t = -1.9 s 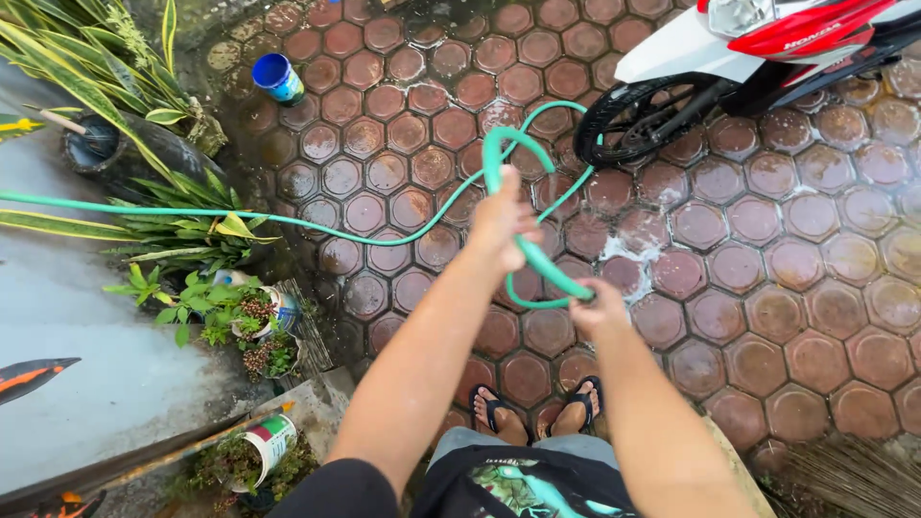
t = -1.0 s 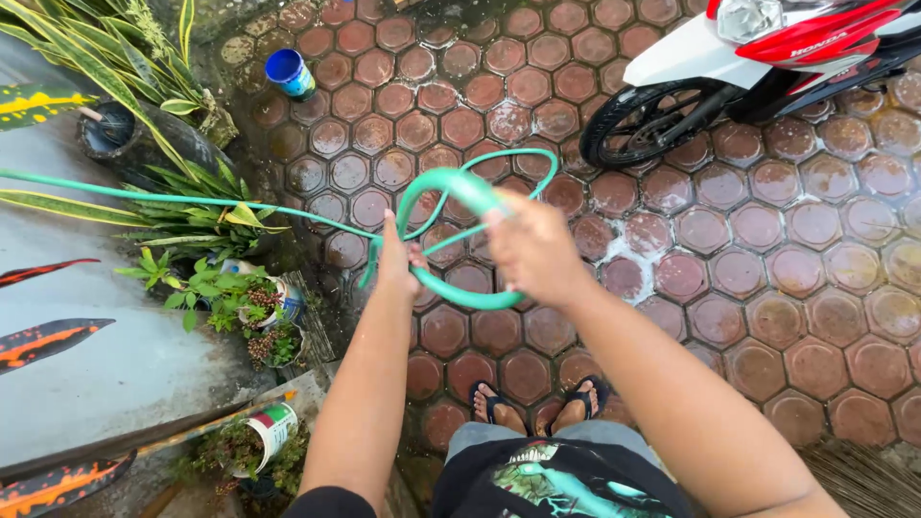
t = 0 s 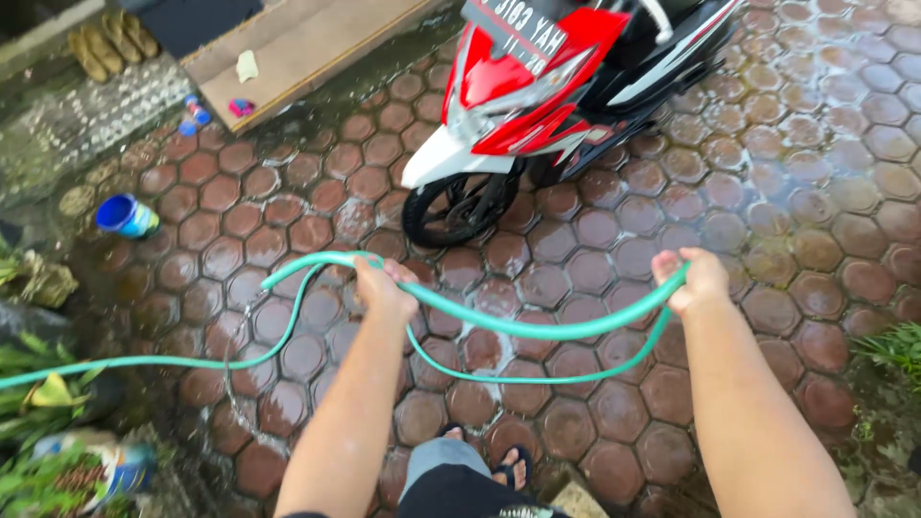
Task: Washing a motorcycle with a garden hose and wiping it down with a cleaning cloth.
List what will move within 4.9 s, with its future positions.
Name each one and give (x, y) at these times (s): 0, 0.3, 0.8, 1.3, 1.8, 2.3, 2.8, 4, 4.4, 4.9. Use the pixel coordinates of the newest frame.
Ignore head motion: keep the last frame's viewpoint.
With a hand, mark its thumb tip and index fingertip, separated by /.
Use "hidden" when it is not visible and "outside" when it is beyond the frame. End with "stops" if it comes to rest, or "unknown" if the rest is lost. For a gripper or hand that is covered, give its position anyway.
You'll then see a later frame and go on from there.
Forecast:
green garden hose: (518, 329) (584, 301) (675, 197) (744, 217) (774, 157) (810, 89) (809, 78) (895, 27) (920, 36) outside
left hand: (351, 257)/(373, 260) (503, 250)/(521, 256) (654, 237)/(639, 267) (721, 220)/(688, 231) (711, 181)/(695, 184) (741, 102)/(729, 107) (781, 90)/(774, 96) outside outside outside
right hand: (688, 249)/(682, 253) (685, 259)/(682, 265) (700, 188)/(693, 190) (859, 133)/(834, 150) (856, 60)/(836, 83) outside/(858, 25) (773, 13)/(787, 32) outside outside (824, 1)/(835, 0)

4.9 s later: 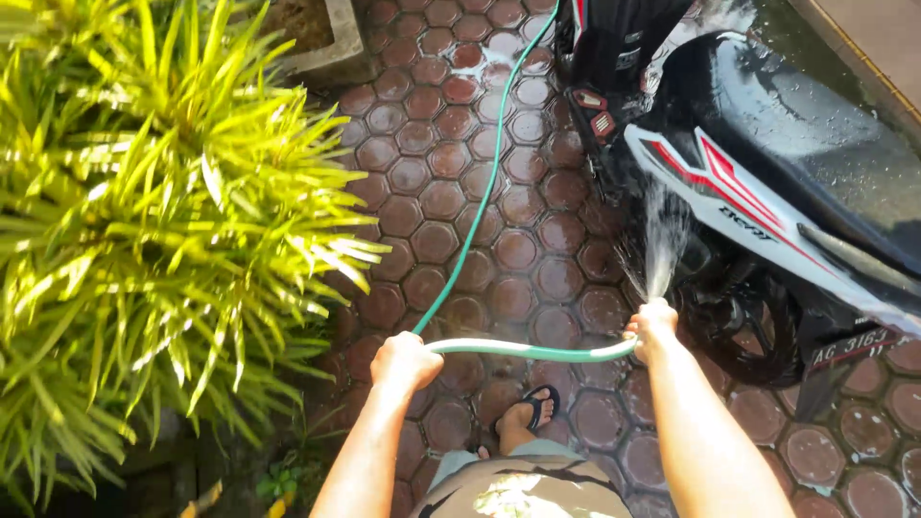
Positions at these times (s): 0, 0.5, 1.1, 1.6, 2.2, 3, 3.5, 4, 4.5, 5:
green garden hose: (504, 347) (546, 456) outside outside outside outside outside outside outside outside
left hand: (427, 357)/(422, 355) (471, 445)/(456, 449) outside outside outside outside outside outside outside outside
right hand: (649, 302)/(646, 310) (692, 401)/(685, 411) (849, 507)/outside outside outside outside outside outside outside outside

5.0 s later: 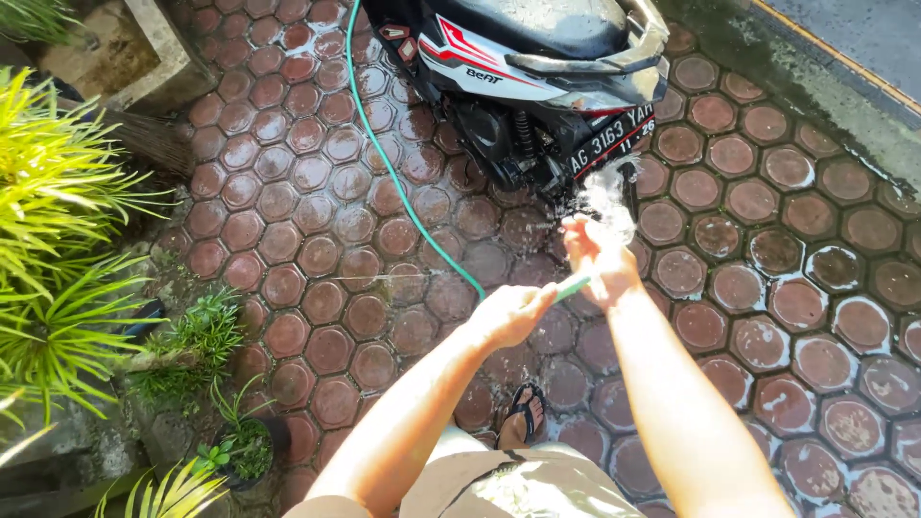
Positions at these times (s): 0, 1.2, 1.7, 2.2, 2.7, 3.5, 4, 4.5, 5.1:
green garden hose: (568, 286) (541, 332) (522, 334) (529, 333) (539, 342) (534, 344) (528, 332) (527, 333) (493, 308)
left hand: (553, 288)/(543, 306) (506, 330)/(499, 325) (486, 337)/(480, 334) (496, 332)/(491, 330) (503, 345)/(500, 341) (498, 348)/(496, 345) (489, 335)/(486, 331) (488, 338)/(487, 331) (462, 313)/(453, 315)
right hand: (590, 223)/(577, 224) (594, 275)/(594, 258) (582, 273)/(583, 266) (593, 270)/(592, 277) (601, 274)/(596, 273) (598, 275)/(596, 278) (596, 265)/(594, 275) (597, 263)/(594, 269) (574, 236)/(566, 234)

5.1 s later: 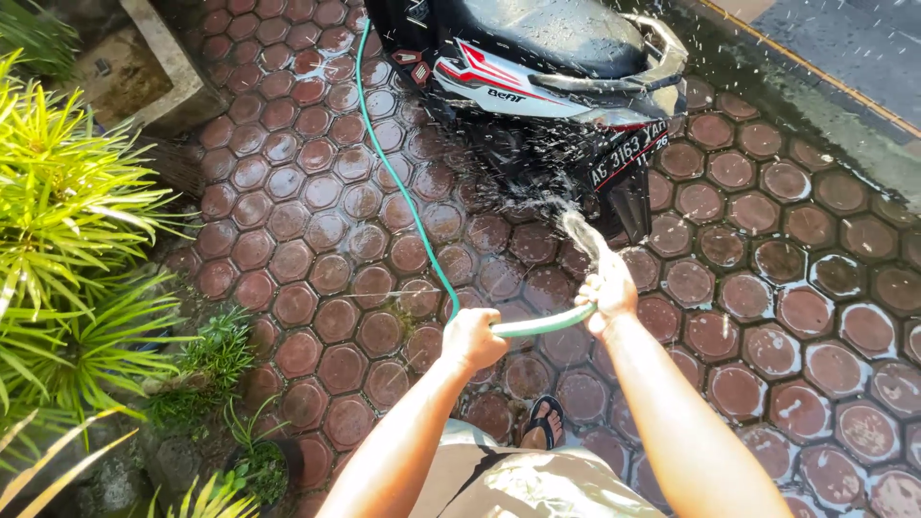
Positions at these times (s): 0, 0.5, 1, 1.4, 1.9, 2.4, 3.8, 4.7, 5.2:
green garden hose: (535, 327) (513, 326) (497, 337) (491, 340) (484, 344) (464, 340) (443, 319) (448, 319) (454, 308)
left hand: (507, 332)/(497, 335) (486, 328)/(480, 328) (468, 338)/(464, 338) (466, 345)/(464, 341) (459, 345)/(455, 344) (444, 347)/(440, 346) (421, 321)/(414, 322) (420, 323)/(413, 324) (421, 317)/(416, 316)
right hand: (610, 257)/(602, 255) (591, 251)/(582, 254) (576, 276)/(571, 274) (571, 276)/(564, 281) (546, 265)/(544, 275) (500, 253)/(506, 243) (486, 243)/(490, 239) (491, 244)/(495, 238) (518, 248)/(514, 251)

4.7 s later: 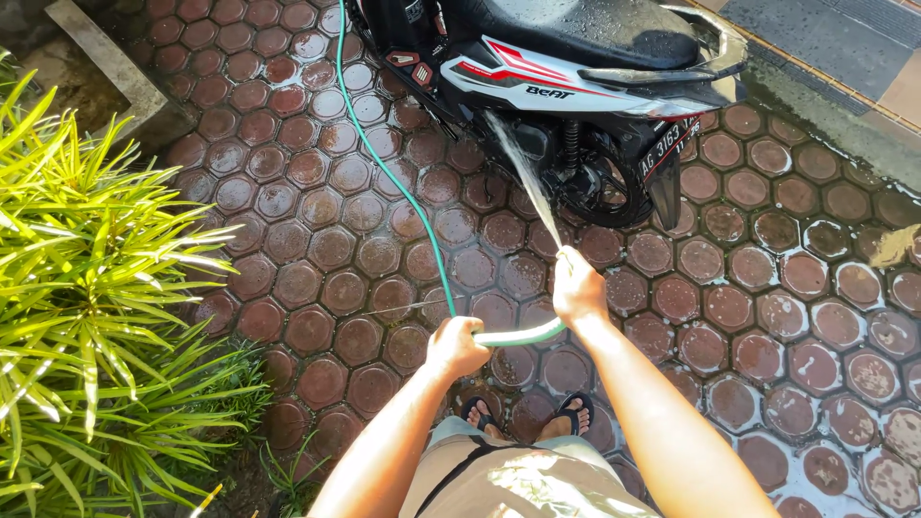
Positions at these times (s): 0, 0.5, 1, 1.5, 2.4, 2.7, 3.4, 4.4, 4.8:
green garden hose: (518, 337) (516, 324) (511, 299) (521, 301) (500, 265) (499, 268) (556, 293) (549, 293) (546, 282)
left hand: (487, 342)/(479, 343) (488, 336)/(480, 335) (478, 298)/(470, 296) (486, 299)/(478, 301) (471, 250)/(462, 255) (471, 256)/(460, 270) (530, 285)/(528, 285) (524, 280)/(516, 284) (527, 281)/(518, 284)
right hand: (560, 258)/(560, 251) (573, 258)/(568, 262) (568, 238)/(566, 256) (575, 249)/(578, 263) (554, 226)/(548, 238) (541, 213)/(534, 228) (595, 244)/(594, 253) (594, 245)/(596, 254) (592, 233)/(580, 244)

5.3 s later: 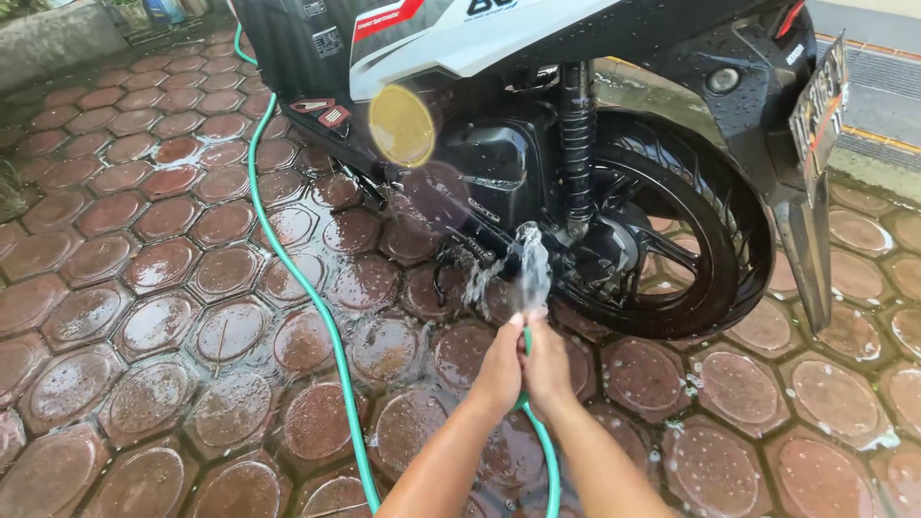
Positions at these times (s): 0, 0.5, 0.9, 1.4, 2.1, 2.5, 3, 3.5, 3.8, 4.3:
green garden hose: (530, 411) (507, 410) (501, 412) (496, 410) (495, 413) (491, 410) (496, 395) (490, 413) (477, 401) (483, 385)
left hand: (526, 334)/(543, 312) (495, 305)/(528, 313) (502, 299)/(525, 320) (495, 298)/(515, 321) (450, 281)/(460, 295) (489, 290)/(494, 305) (523, 304)/(531, 308) (512, 304)/(516, 314) (509, 304)/(513, 310) (513, 299)/(520, 295)
right hand: (541, 313)/(520, 332) (520, 312)/(503, 337) (519, 304)/(489, 317) (512, 302)/(484, 315) (515, 295)/(516, 322) (515, 288)/(513, 315) (530, 280)/(518, 302) (516, 286)/(510, 308) (513, 285)/(503, 304) (522, 276)/(508, 296)

